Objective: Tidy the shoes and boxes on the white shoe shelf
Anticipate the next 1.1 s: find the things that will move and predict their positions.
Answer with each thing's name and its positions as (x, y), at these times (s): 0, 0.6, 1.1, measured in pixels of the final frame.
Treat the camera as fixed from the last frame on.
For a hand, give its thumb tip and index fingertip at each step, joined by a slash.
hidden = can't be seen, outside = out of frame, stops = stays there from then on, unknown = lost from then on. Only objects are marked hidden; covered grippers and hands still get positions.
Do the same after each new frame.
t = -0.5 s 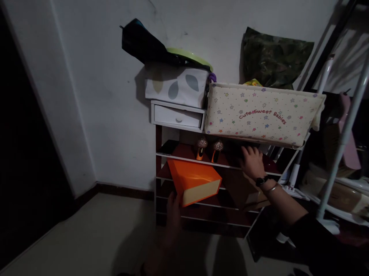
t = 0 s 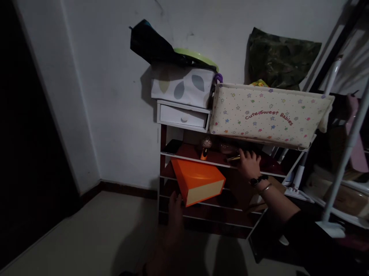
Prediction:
gold high-heeled shoe: (232, 155) (240, 155) (240, 155)
gold high-heeled shoe: (206, 148) (217, 150) (224, 152)
right hand: (240, 161)/(240, 149) (219, 157)/(214, 144) (223, 162)/(220, 148)

